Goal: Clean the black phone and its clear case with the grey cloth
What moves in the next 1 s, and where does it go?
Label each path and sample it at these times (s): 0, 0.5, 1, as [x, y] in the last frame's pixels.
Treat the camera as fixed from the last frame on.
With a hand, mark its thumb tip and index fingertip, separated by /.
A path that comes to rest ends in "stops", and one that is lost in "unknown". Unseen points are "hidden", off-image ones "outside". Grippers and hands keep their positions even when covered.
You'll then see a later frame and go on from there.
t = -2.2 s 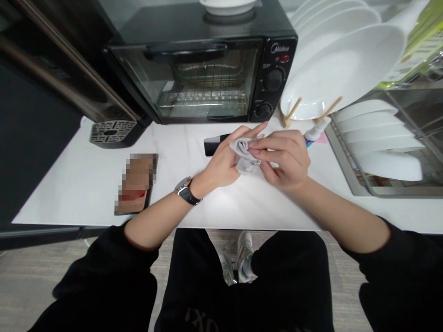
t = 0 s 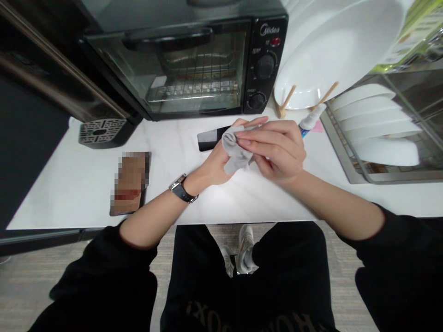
grey cloth: [235, 149] [247, 138] [236, 151]
left hand: [255, 160]/[272, 124] [245, 155]/[260, 128] [256, 151]/[264, 121]
right hand: [244, 153]/[235, 143] [261, 137]/[248, 125] [246, 154]/[235, 147]

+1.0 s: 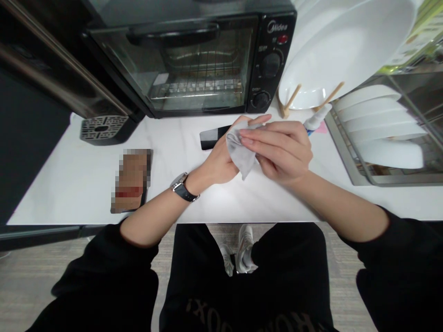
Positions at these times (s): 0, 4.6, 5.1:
grey cloth: [239, 150] [242, 138] [240, 142]
left hand: [259, 151]/[268, 121] [255, 154]/[262, 138] [256, 153]/[262, 135]
right hand: [250, 154]/[239, 147] [261, 139]/[255, 124] [256, 139]/[250, 123]

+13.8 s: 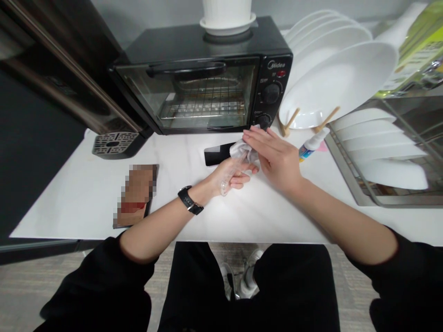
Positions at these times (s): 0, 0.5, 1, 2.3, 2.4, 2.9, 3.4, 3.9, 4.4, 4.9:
grey cloth: [243, 151] [235, 158] [235, 158] [253, 150] [250, 162] [253, 150] [255, 149] [258, 141] [254, 143] [253, 142]
clear phone case: [237, 169] [237, 168] [238, 168] [245, 161] [245, 161] [241, 161] [242, 159] [246, 161] [244, 161] [247, 155]
right hand: [260, 148]/[242, 136] [249, 161]/[231, 151] [243, 170]/[229, 156] [273, 157]/[258, 136] [264, 164]/[253, 149] [273, 155]/[257, 134] [271, 148]/[258, 129] [264, 133]/[267, 146] [259, 140]/[261, 151] [256, 136]/[252, 144]

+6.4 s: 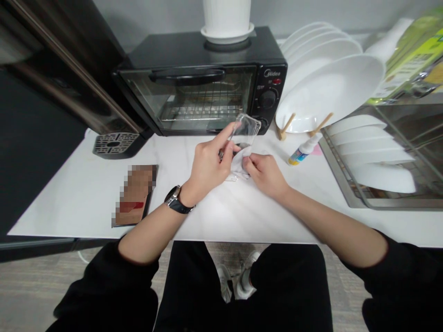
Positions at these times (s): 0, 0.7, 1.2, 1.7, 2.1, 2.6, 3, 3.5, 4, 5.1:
grey cloth: [240, 164] [234, 170] [251, 149] [252, 146] [237, 169] [264, 130] [233, 155] [231, 145] [225, 156] [237, 147]
clear phone case: [243, 143] [239, 139] [247, 155] [248, 156] [236, 145] [232, 154] [234, 162] [234, 164] [219, 145] [237, 167]
left hand: [236, 143]/[240, 124] [227, 140]/[230, 115] [237, 153]/[244, 128] [239, 149]/[242, 129] [228, 141]/[228, 120] [222, 129]/[236, 124] [222, 134]/[237, 131] [224, 132]/[246, 131] [203, 124]/[222, 116] [225, 140]/[240, 138]
right hand: [241, 153]/[255, 170] [233, 163]/[248, 177] [254, 148]/[255, 168] [261, 143]/[259, 161] [238, 159]/[246, 176] [261, 139]/[260, 152] [243, 161]/[229, 149] [230, 180]/[226, 146] [224, 186]/[217, 167] [228, 184]/[231, 147]

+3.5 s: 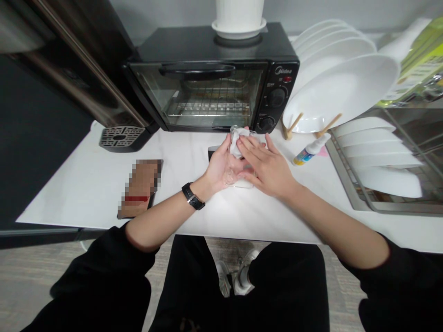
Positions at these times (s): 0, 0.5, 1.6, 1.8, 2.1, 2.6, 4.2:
grey cloth: [237, 142] [230, 153] [242, 144] [236, 153] [223, 160] [239, 146] [235, 156]
clear phone case: [239, 161] [223, 142] [240, 165] [238, 164] [222, 144] [241, 162] [236, 154]
left hand: [230, 129]/[252, 129] [209, 120]/[229, 113] [230, 137]/[245, 136] [230, 138]/[247, 140] [204, 123]/[218, 119] [229, 137]/[253, 140] [225, 131]/[243, 133]
right hand: [234, 177]/[231, 143] [229, 183]/[222, 164] [232, 181]/[237, 144] [231, 192]/[230, 152] [226, 199]/[220, 170] [232, 196]/[231, 152] [229, 196]/[228, 154]

